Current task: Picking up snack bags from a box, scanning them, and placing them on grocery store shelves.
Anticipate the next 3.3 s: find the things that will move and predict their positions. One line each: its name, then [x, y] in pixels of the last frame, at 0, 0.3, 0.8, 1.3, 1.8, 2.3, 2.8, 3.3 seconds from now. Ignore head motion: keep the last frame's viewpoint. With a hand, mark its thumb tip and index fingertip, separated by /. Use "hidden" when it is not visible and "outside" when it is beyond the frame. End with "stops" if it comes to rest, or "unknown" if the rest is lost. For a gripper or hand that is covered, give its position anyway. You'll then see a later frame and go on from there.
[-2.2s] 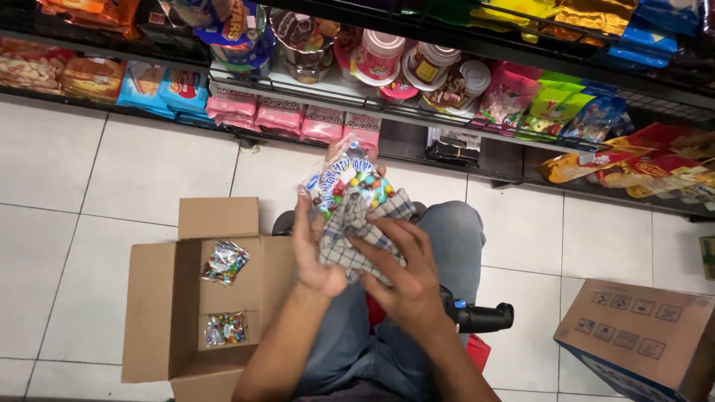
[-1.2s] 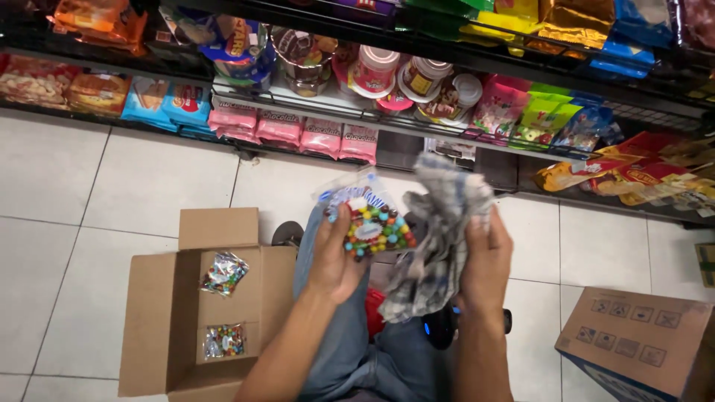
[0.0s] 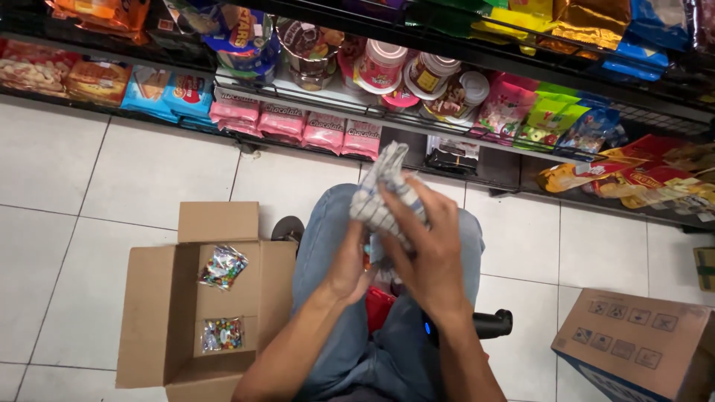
checkered cloth: [383, 195] [389, 216] [381, 235] [365, 211] [404, 232] [449, 225] [465, 232] [465, 232]
black barcode scanner: [469, 324] [469, 324] [469, 324] [469, 324] [469, 324] [469, 324] [452, 311] [456, 268]
clear bag of colorful candy: [368, 251] [355, 201] [354, 191] [358, 203] [328, 191] [345, 193] [362, 181] [378, 190]
left hand: [358, 212]/[388, 201] [327, 183]/[376, 156] [322, 179]/[374, 157] [339, 200]/[377, 180] [278, 176]/[340, 146] [299, 178]/[356, 160] [319, 163]/[377, 153] [337, 166]/[402, 165]
right hand: [385, 238]/[382, 192] [395, 257]/[380, 216] [398, 271]/[378, 239] [381, 260]/[365, 224] [428, 267]/[415, 229] [454, 263]/[455, 233] [447, 350]/[452, 300] [434, 295]/[432, 295]

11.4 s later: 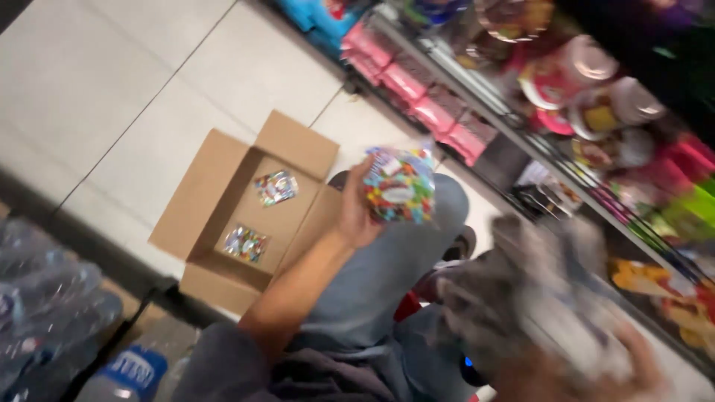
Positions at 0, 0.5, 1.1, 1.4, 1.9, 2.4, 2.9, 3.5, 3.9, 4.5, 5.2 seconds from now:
checkered cloth: [531, 296] [500, 226] [444, 252] [461, 239] [482, 229] [445, 246] [463, 219] [479, 275] [468, 263] [432, 270] [476, 244]
clear bag of colorful candy: [399, 185] [440, 250] [467, 214] [501, 235] [513, 224] [447, 186] [454, 240] [468, 217] [446, 224] [453, 207] [461, 276]
left hand: [364, 161]/[396, 157] [423, 220]/[463, 220] [424, 196]/[484, 201] [440, 216]/[488, 213] [454, 213]/[496, 212] [405, 153]/[465, 137] [441, 204]/[479, 186] [480, 213]/[464, 158] [437, 172]/[485, 168] [420, 163]/[461, 139] [462, 218]/[495, 188]
right hand: [536, 306]/[605, 302] [468, 270]/[497, 227] [431, 282]/[457, 244] [439, 274]/[467, 233] [451, 272]/[482, 230] [435, 287]/[451, 244] [456, 269]/[481, 223] [470, 288]/[515, 263] [451, 294]/[482, 255] [428, 301]/[446, 261] [452, 279]/[486, 237]

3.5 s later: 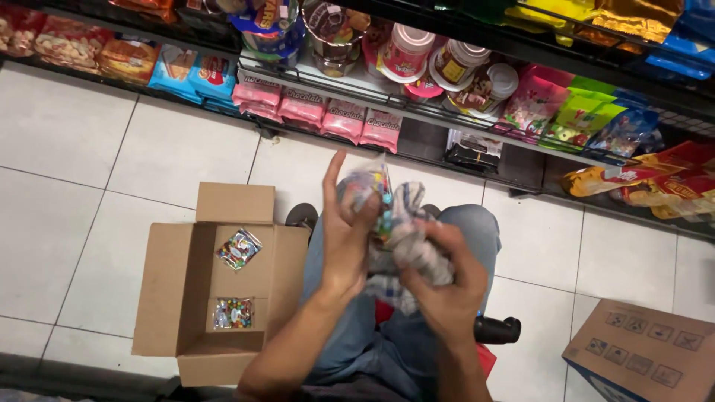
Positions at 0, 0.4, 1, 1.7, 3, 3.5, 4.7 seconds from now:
checkered cloth: [408, 248] [394, 242] [363, 262] [391, 222] [373, 267] [403, 217] [481, 246]
clear bag of colorful candy: [369, 203] [352, 218] [350, 200] [375, 259] [353, 208] [358, 238] [384, 204]
left hand: [371, 197]/[346, 152] [317, 178]/[368, 153] [293, 178]/[335, 138] [343, 211]/[381, 167] [294, 188]/[349, 148] [298, 215]/[366, 162] [330, 174]/[379, 146]
right hand: [399, 264]/[427, 225] [387, 276]/[391, 231] [370, 291]/[361, 251] [381, 262]/[383, 215] [379, 301]/[358, 261] [403, 257]/[402, 211] [479, 291]/[497, 251]

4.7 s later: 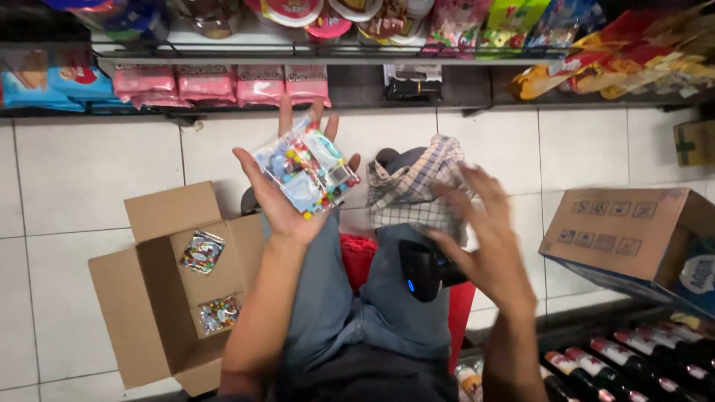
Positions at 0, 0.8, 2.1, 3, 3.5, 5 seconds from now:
black barcode scanner: [430, 270] [413, 248] hidden hidden hidden hidden
clear bag of colorful candy: [307, 168] [322, 176] [227, 22] hidden hidden hidden
left hand: [229, 149]/[284, 97] [233, 157]/[322, 101] unknown
right hand: [429, 236]/[440, 191] [400, 275]/[408, 254] unknown

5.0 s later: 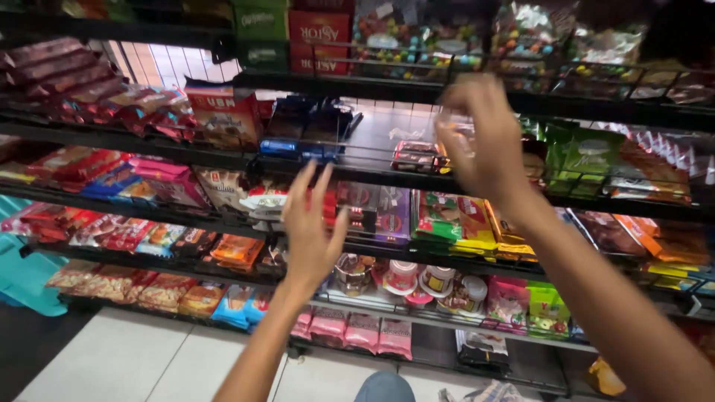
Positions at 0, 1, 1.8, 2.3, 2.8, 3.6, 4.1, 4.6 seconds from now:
checkered cloth: [486, 394] [457, 374] [483, 369] [515, 365] [480, 366] [422, 368] [408, 373] [418, 369]
clear bag of colorful candy: hidden outside outside outside [344, 362] outside outside [392, 398]
left hand: [344, 213]/[324, 172] outside outside outside [316, 353]/[347, 330] [377, 367]/[416, 356] [386, 372]/[408, 355] [370, 372]/[410, 361]
right hand: [439, 129]/[451, 114] [472, 379]/[473, 344] [483, 380]/[495, 341] [527, 381]/[526, 343] unknown

